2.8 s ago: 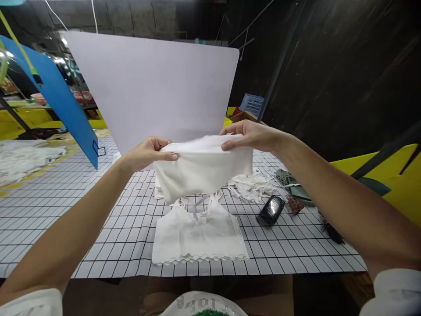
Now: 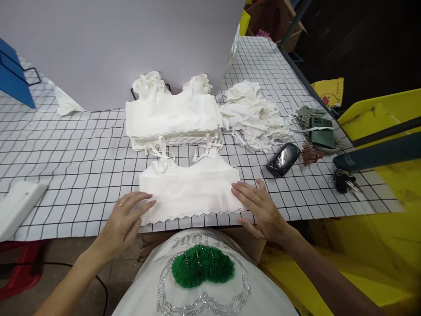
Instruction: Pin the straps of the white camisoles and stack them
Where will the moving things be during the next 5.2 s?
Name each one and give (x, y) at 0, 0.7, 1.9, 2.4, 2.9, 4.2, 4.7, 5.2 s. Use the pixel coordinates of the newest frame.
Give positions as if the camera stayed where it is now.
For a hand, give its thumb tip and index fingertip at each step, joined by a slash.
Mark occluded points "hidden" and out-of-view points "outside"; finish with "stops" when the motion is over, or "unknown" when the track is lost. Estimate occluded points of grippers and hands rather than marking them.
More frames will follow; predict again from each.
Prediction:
white camisole: (189, 192) (189, 192) (180, 195) (178, 197) (182, 198) (181, 195) (190, 193) (192, 192)
left hand: (141, 215)/(159, 205) (165, 150)/(150, 162) (152, 142)/(149, 141) (153, 142)/(152, 143) (150, 141)/(150, 140) (161, 166)/(159, 164) (176, 181)/(171, 178) (178, 181)/(177, 181)
right hand: (237, 215)/(230, 195) (177, 156)/(171, 158) (142, 125)/(148, 127) (140, 129)/(145, 141) (145, 113)/(148, 127) (158, 151)/(160, 155) (178, 165)/(180, 169) (181, 170)/(182, 175)

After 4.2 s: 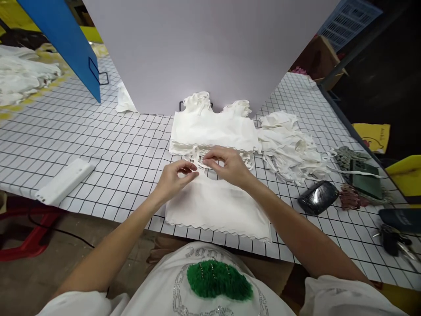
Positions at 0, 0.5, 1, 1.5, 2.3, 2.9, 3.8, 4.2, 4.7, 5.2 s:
left hand: (200, 174)/(197, 171) (204, 191)/(200, 186) (206, 191)/(205, 191) (206, 189)/(205, 193) (206, 189)/(204, 193) (208, 190)/(206, 194) (188, 189)/(184, 188) (171, 194)/(164, 193) (174, 197)/(168, 200) (179, 200)/(180, 197)
right hand: (203, 159)/(204, 163) (211, 176)/(211, 179) (213, 181)/(213, 187) (209, 182)/(209, 186) (207, 184)/(208, 189) (211, 185)/(212, 195) (199, 143)/(193, 144) (276, 183)/(273, 189) (268, 206)/(269, 215) (260, 208)/(265, 214)

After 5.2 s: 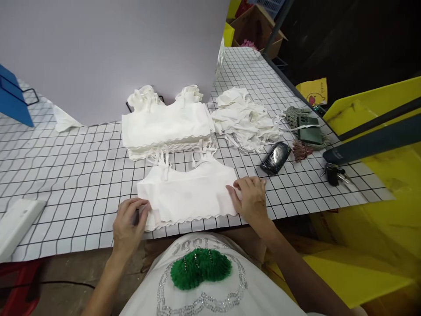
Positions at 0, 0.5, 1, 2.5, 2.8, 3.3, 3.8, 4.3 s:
left hand: (147, 206)/(149, 202) (146, 203)/(139, 196) (149, 200)/(150, 191) (214, 145)/(208, 146) (219, 157)/(220, 166) (215, 164)/(213, 161) (215, 159)/(210, 156) (208, 165)/(208, 166)
right hand: (227, 186)/(233, 189) (225, 185)/(231, 191) (230, 187)/(230, 180) (224, 134)/(226, 138) (228, 182)/(221, 181) (206, 176)/(212, 178) (214, 228)/(227, 222) (216, 165)/(213, 168)

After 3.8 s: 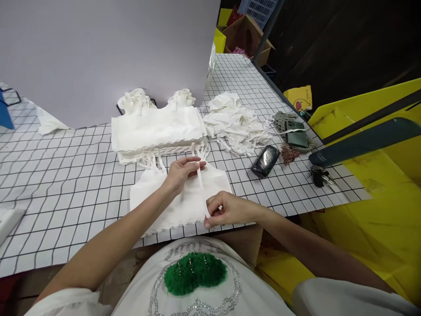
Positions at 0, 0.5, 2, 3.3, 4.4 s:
left hand: (205, 163)/(201, 160) (198, 169)/(199, 170) (201, 184)/(200, 182) (202, 183)/(201, 186) (203, 184)/(202, 186)
right hand: (204, 233)/(217, 226) (206, 169)/(203, 172) (205, 173)/(205, 176) (201, 179)/(202, 183) (208, 174)/(210, 177)

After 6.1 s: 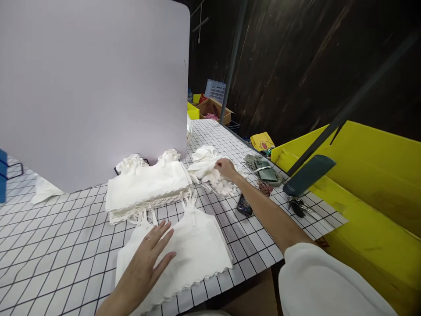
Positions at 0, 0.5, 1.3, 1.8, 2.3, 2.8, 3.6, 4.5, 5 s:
white camisole: (210, 167) (255, 109) (147, 187) (139, 216) (138, 206) (145, 192) (154, 187) (147, 179) (121, 215)
left hand: (170, 250)/(177, 227) (175, 215)/(179, 200) (115, 172)/(125, 182) (139, 157)/(148, 158) (136, 155)/(138, 159) (94, 156)/(93, 170) (89, 153)/(91, 167) (78, 152)/(86, 164) (124, 143)/(120, 160)
right hand: (210, 162)/(216, 168) (269, 43)/(262, 68) (174, 140)/(184, 146) (152, 201)/(149, 191) (144, 189)/(159, 187) (182, 171)/(186, 170) (200, 161)/(201, 160) (184, 165)/(180, 150) (156, 182)/(150, 176)

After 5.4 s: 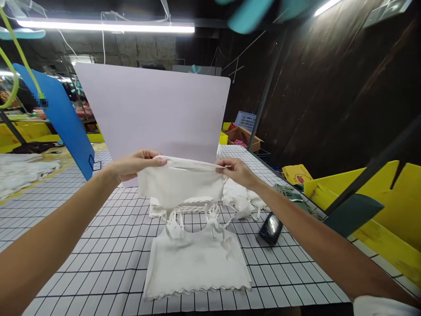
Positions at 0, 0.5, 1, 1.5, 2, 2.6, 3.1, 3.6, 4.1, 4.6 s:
white camisole: (183, 181) (188, 171) (191, 162) (195, 168) (194, 221) (193, 255) (192, 257) (193, 256) (196, 253) (196, 260)
left hand: (169, 162)/(166, 168) (148, 149)/(146, 156) (143, 131)/(143, 137) (161, 165)/(157, 161) (157, 226)/(163, 224) (152, 270)/(163, 267) (149, 272)/(163, 268) (153, 272)/(165, 266) (163, 228)/(162, 228) (172, 215)/(169, 216)
right hand: (214, 170)/(216, 170) (239, 148)/(233, 152) (235, 143)/(239, 139) (229, 162)/(235, 162) (231, 220)/(231, 223) (231, 221)/(227, 222) (229, 224)/(229, 224) (238, 244)/(245, 252) (212, 231)/(207, 227) (178, 202)/(172, 204)

